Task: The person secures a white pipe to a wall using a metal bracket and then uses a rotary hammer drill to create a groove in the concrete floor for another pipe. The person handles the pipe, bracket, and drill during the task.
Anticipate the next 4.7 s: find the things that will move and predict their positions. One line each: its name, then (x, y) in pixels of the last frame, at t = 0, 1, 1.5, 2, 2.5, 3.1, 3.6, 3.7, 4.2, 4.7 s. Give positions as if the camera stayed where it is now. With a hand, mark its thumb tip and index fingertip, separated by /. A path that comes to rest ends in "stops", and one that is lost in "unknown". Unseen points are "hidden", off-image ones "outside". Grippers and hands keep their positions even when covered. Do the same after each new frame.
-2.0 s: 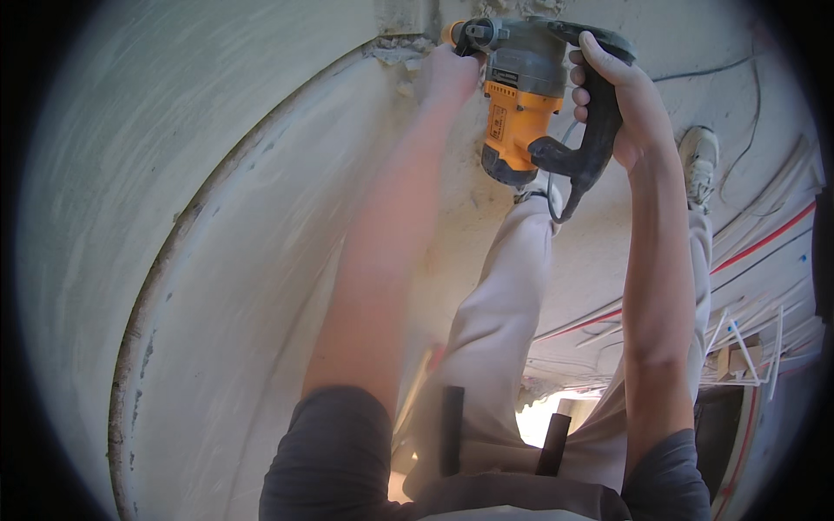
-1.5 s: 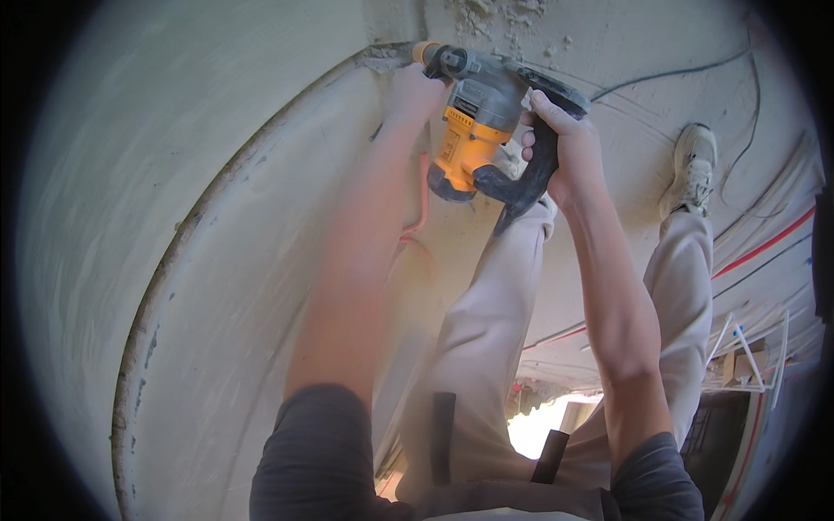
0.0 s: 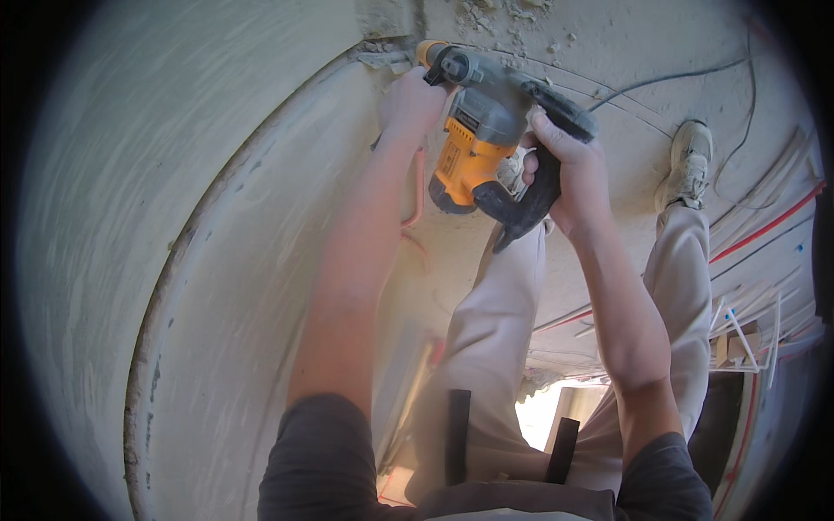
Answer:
orange and grey rotary hammer drill: (485, 126) (471, 123) (469, 133) (454, 122) (438, 100) (470, 120) (465, 140) (455, 136) (456, 122) (486, 104)
left hand: (455, 83)/(432, 82) (433, 86)/(412, 88) (431, 89)/(414, 89) (418, 85)/(403, 90) (403, 76)/(395, 74) (441, 81)/(423, 86) (431, 93)/(411, 95) (424, 94)/(403, 94) (418, 89)/(401, 93) (444, 75)/(437, 80)
right hand: (537, 118)/(535, 123) (518, 118)/(519, 118) (512, 144)/(513, 143) (483, 141)/(484, 130) (430, 111)/(435, 99) (515, 119)/(515, 116) (510, 156)/(510, 152) (500, 153)/(502, 150) (492, 127)/(491, 121) (496, 103)/(504, 102)

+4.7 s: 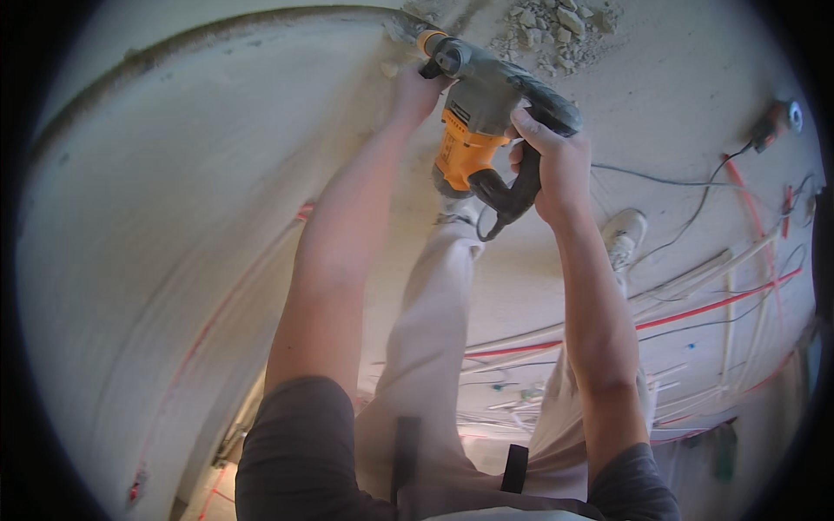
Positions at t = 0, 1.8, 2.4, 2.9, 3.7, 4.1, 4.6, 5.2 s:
orange and grey rotary hammer drill: (485, 115) (452, 54) (404, 29) (411, 20) (460, 105) (477, 77) (487, 93) (487, 83)
left hand: (451, 77)/(440, 78) (422, 41)/(433, 49) (386, 20)/(400, 23) (383, 17)/(397, 21) (428, 67)/(428, 64) (445, 53)/(448, 53) (445, 62)/(438, 64) (446, 55)/(437, 57)
right hand: (519, 110)/(521, 114) (439, 78)/(451, 49) (304, 56)/(321, 61) (313, 59)/(334, 46) (438, 166)/(449, 143) (481, 121)/(488, 102) (519, 116)/(527, 105) (526, 98)/(533, 95)

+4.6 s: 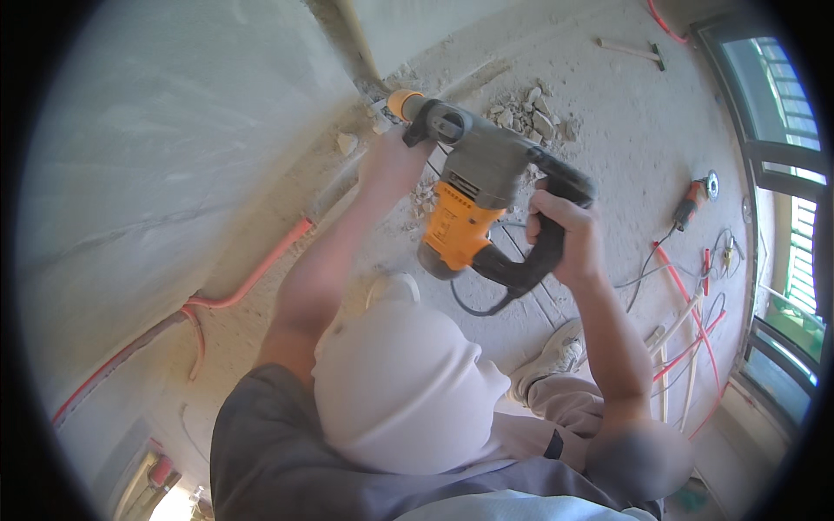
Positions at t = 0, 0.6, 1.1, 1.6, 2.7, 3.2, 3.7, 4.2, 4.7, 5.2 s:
orange and grey rotary hammer drill: (482, 176) (478, 168) (483, 175) (479, 178) (383, 193) (430, 220) (424, 207) (462, 186) (482, 200) (553, 222)
left hand: (433, 141)/(416, 146) (433, 135)/(414, 140) (432, 139)/(411, 145) (431, 142)/(410, 144) (367, 134)/(360, 135) (404, 175)/(398, 161) (397, 160)/(382, 150) (424, 152)/(407, 149) (439, 163)/(418, 157) (504, 196)/(482, 200)
right hand: (538, 192)/(539, 185) (533, 181)/(536, 180) (535, 185)/(537, 187) (533, 189)/(529, 189) (364, 230)/(376, 225) (454, 272)/(451, 263) (470, 229)/(462, 229) (515, 188)/(512, 193) (537, 216)/(531, 214) (622, 250)/(615, 228)

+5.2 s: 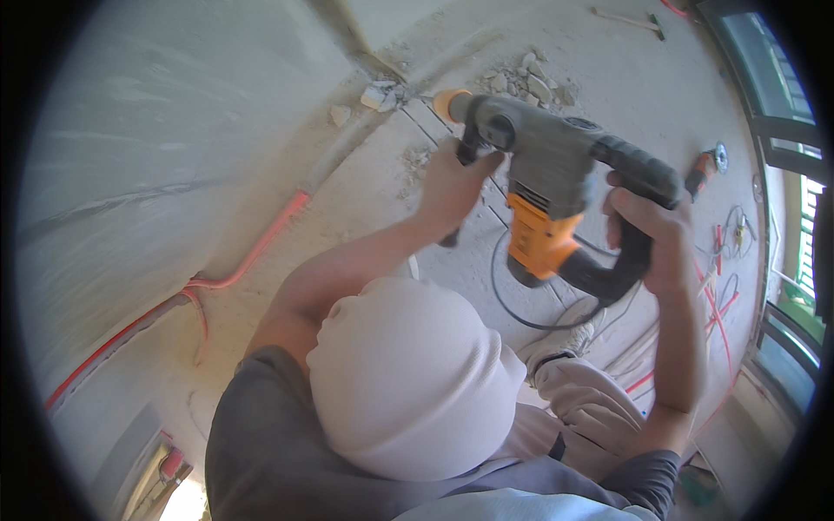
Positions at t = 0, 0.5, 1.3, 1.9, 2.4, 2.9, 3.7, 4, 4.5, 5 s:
orange and grey rotary hammer drill: (550, 176) (599, 230) (542, 286) (475, 256) (481, 237) (455, 275) (457, 260) (446, 266) (466, 257) (470, 252)
left hand: (498, 155)/(478, 163) (539, 200)/(517, 207) (489, 235)/(464, 224) (454, 201)/(442, 193) (460, 190)/(448, 182) (443, 210)/(437, 199) (440, 196)/(433, 188) (438, 201)/(426, 192) (443, 192)/(430, 186) (441, 191)/(430, 182)
right hand: (624, 196)/(615, 177) (677, 243)/(667, 232) (627, 311)/(620, 310) (545, 290)/(538, 304) (570, 264)/(561, 273) (507, 327)/(502, 334) (513, 303)/(509, 308) (487, 315)/(483, 318) (519, 295)/(514, 298) (528, 285)/(524, 290)

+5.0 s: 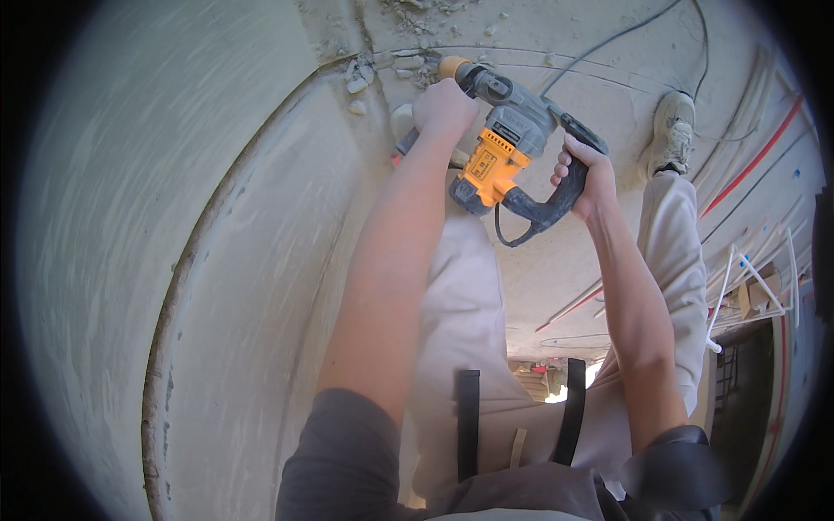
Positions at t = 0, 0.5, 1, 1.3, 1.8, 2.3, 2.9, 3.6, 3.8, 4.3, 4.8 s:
orange and grey rotary hammer drill: (512, 135) (457, 132) (500, 162) (495, 169) (488, 149) (557, 191) (546, 175) (545, 165) (547, 164) (553, 158) (561, 157)
left hand: (462, 103)/(452, 97) (421, 100)/(404, 99) (456, 115)/(444, 106) (456, 119)/(445, 111) (451, 108)/(438, 104) (542, 137)/(518, 129) (519, 120)/(505, 116) (529, 118)/(502, 115) (527, 117)/(501, 114) (517, 115)/(493, 98) (511, 117)/(494, 98)
right hand: (567, 138)/(568, 141) (511, 122)/(512, 128) (551, 176)/(550, 178) (542, 202)/(543, 193) (537, 168)/(537, 164) (601, 228)/(602, 231) (593, 203)/(595, 210) (596, 187)/(598, 197) (601, 184)/(600, 193) (617, 165)/(609, 169) (621, 166)/(612, 168)

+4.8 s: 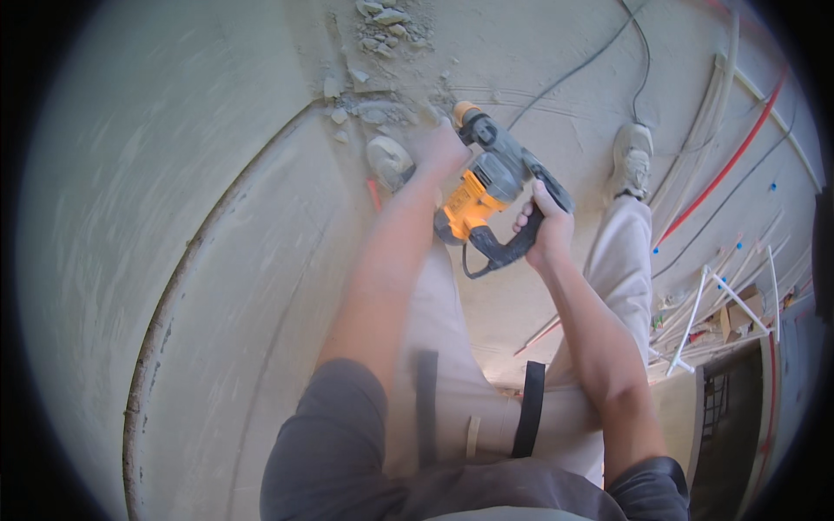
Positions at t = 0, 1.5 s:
orange and grey rotary hammer drill: (493, 180) (480, 141)
left hand: (458, 148)/(446, 133) (445, 123)/(429, 120)
right hand: (535, 183)/(531, 185) (517, 118)/(522, 132)

